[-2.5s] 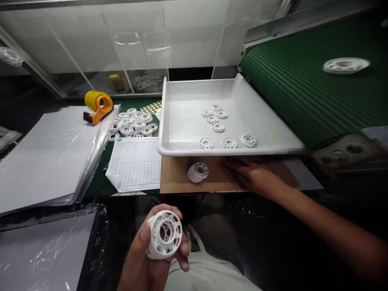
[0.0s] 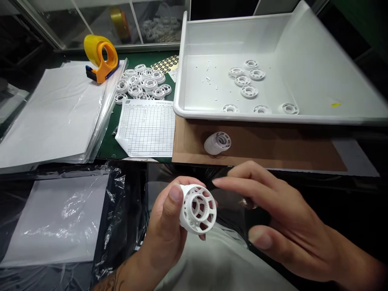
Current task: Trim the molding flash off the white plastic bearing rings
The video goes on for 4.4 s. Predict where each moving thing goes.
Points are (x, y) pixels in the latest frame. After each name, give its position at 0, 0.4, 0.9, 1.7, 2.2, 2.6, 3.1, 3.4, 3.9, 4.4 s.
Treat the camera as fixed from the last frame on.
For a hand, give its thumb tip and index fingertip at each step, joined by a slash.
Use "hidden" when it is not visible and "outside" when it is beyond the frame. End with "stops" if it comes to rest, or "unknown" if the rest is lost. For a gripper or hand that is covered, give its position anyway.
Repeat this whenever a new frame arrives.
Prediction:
white plastic bearing ring: (199, 210) (208, 226) (207, 224) (209, 222) (210, 215) (211, 202) (248, 174) (254, 175) (252, 175) (224, 138)
white plastic bearing ring: (191, 207) (198, 222) (197, 223) (198, 220) (200, 214) (196, 203) (204, 200) (211, 202) (212, 202) (197, 195)
white plastic bearing ring: (184, 205) hidden hidden hidden hidden (185, 201) (192, 203) (197, 207) (195, 206) (185, 205)
trimming knife: (247, 202) (228, 223) (247, 211) (248, 208) (265, 227) (242, 209) (278, 186) (288, 188) (290, 189) hidden
left hand: (182, 177)/(204, 192) (200, 181)/(226, 212) (205, 180)/(221, 215) (205, 182)/(225, 212) (193, 176)/(221, 206) (189, 187)/(213, 191) (185, 176)/(214, 181) (198, 190)/(217, 180) (196, 191)/(213, 178) (175, 181)/(200, 173)
right hand: (246, 228)/(214, 190) (223, 229)/(194, 198) (216, 224)/(195, 197) (222, 222)/(199, 197) (250, 278)/(211, 219) (245, 214)/(218, 178) (243, 187)/(243, 187) (253, 188)/(246, 188) (248, 184)/(244, 181) (224, 145)/(223, 142)

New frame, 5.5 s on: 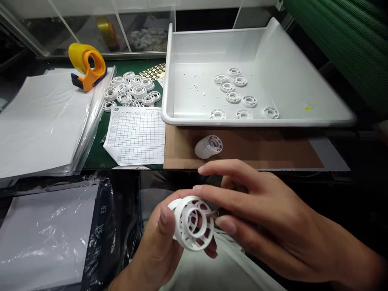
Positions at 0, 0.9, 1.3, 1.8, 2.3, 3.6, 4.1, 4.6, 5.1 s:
white plastic bearing ring: (196, 222) (193, 222) (192, 214) (192, 217) (192, 216) (241, 153) stops
white plastic bearing ring: (178, 218) (172, 217) (174, 213) (173, 213) (177, 214) (184, 213) (190, 216) (187, 220) (185, 224)
trimming knife: (219, 213) hidden hidden (217, 220) (239, 211) (252, 157) (225, 204) (211, 219) (208, 222)
left hand: (168, 203)/(206, 197) (173, 214)/(205, 196) (175, 204)/(198, 191) (165, 206)/(202, 196) (164, 192)/(200, 197) (176, 182)/(201, 194) (163, 226)/(198, 176) unknown
right hand: (217, 211)/(192, 192) (204, 216)/(180, 201) (203, 211)/(179, 199) (212, 219)/(184, 196) (214, 238)/(198, 220) (241, 157)/(242, 154) (232, 211)/(207, 188) (214, 219)/(195, 209) (215, 221)/(192, 210)

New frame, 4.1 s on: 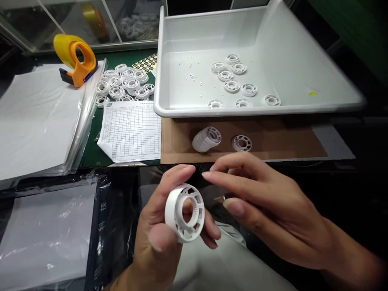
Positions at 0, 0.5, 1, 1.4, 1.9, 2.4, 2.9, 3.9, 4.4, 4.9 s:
white plastic bearing ring: (185, 213) (182, 217) (178, 223) (178, 219) (177, 215) (190, 221) (192, 224) (193, 221) (193, 208) (240, 204)
trimming knife: (225, 198) (210, 214) (207, 218) (205, 213) (214, 213) (223, 212) (223, 216) (226, 213) (250, 217) (286, 235)
right hand: (232, 205)/(205, 182) (213, 215)/(192, 204) (214, 216)/(190, 206) (211, 215)/(192, 211) (218, 214)/(192, 197) (211, 223)/(190, 203) (207, 223)/(185, 201) (203, 220)/(185, 201) (220, 266)/(194, 221) (269, 234)/(238, 209)

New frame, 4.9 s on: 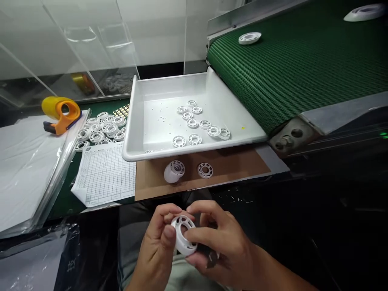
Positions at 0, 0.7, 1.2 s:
white plastic bearing ring: (184, 234) (183, 175) (172, 171)
trimming knife: (213, 257) (237, 193) (232, 181)
left hand: (172, 218)/(182, 215) (187, 181)/(186, 176) (172, 178)/(170, 175)
right hand: (194, 259)/(187, 240) (229, 186)/(224, 183) (224, 177)/(218, 175)

